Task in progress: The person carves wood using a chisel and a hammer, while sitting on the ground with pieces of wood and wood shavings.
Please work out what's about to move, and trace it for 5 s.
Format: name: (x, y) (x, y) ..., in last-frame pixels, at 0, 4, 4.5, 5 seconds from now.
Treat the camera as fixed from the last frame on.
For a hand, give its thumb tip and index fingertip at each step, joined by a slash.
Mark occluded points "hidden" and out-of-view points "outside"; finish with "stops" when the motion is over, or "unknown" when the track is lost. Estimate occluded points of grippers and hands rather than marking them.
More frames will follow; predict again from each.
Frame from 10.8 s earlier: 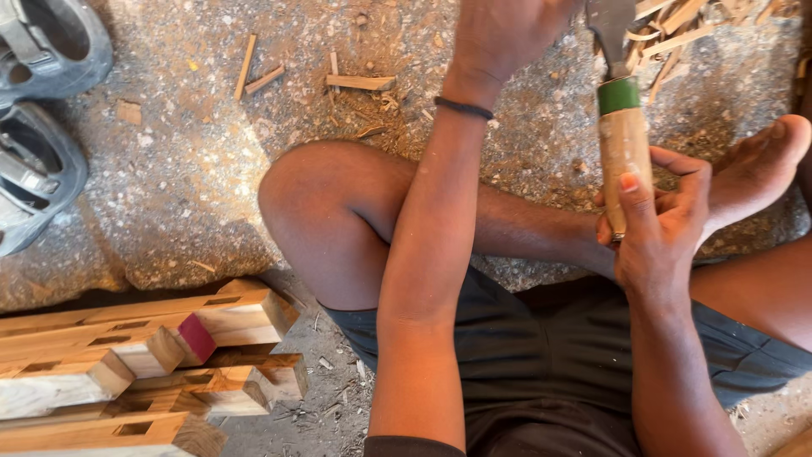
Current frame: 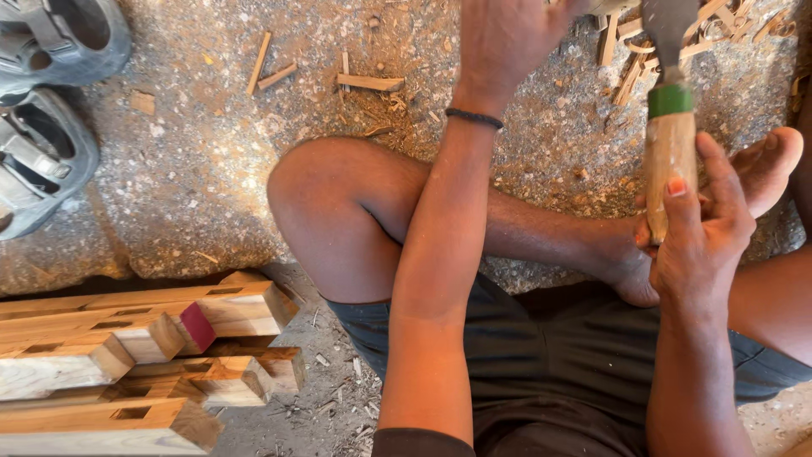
chisel with wooden handle and green band: (670, 121) (593, 112) (595, 84) (599, 57)
left hand: (589, 2)/(541, 5) (707, 15)/(691, 5) unknown
right hand: (676, 181)/(700, 140) (602, 159)/(619, 125) (605, 121)/(625, 96) (622, 101)/(634, 73)

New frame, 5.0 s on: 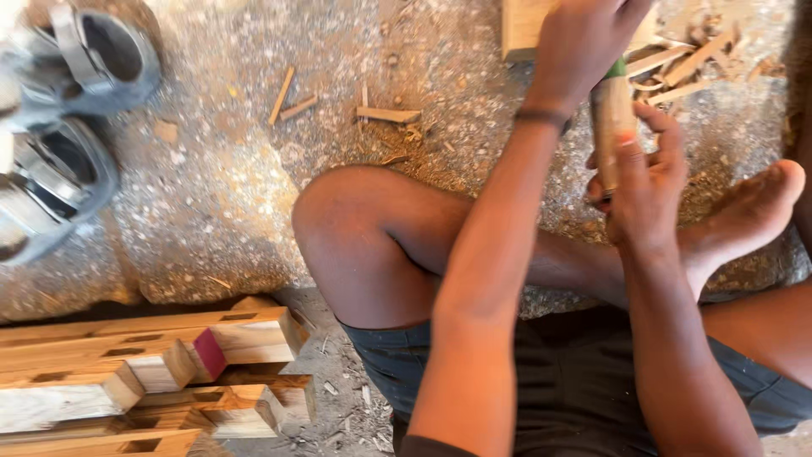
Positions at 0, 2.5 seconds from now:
chisel with wooden handle and green band: (612, 91) (641, 164)
left hand: (651, 6)/(636, 3) (637, 49)/(614, 44)
right hand: (634, 133)/(644, 107) (654, 215)/(675, 187)

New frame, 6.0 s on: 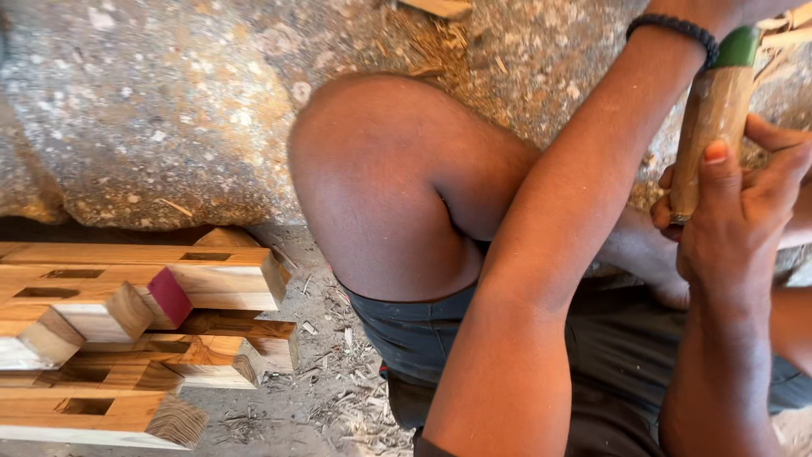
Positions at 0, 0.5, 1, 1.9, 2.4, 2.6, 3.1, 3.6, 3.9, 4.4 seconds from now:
chisel with wooden handle and green band: (723, 79) outside outside outside (795, 172) (759, 188) (780, 169) (811, 168) (810, 160) (807, 160)
right hand: (722, 143)/(744, 134) (792, 155)/(764, 147) outside outside (783, 234)/(734, 229) (766, 223)/(724, 219) (777, 220)/(736, 222) (799, 223)/(743, 233) (791, 225)/(739, 235) (804, 221)/(751, 226)

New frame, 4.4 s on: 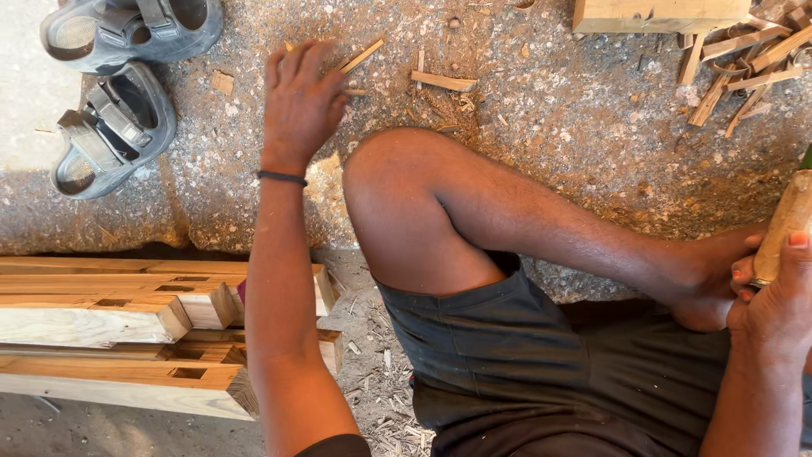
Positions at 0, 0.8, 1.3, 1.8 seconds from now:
chisel with wooden handle and green band: (799, 190) outside outside outside
left hand: (344, 94)/(339, 87) (732, 57)/(717, 50) (750, 50)/(743, 41) outside
right hand: (804, 247)/(761, 255) outside outside outside

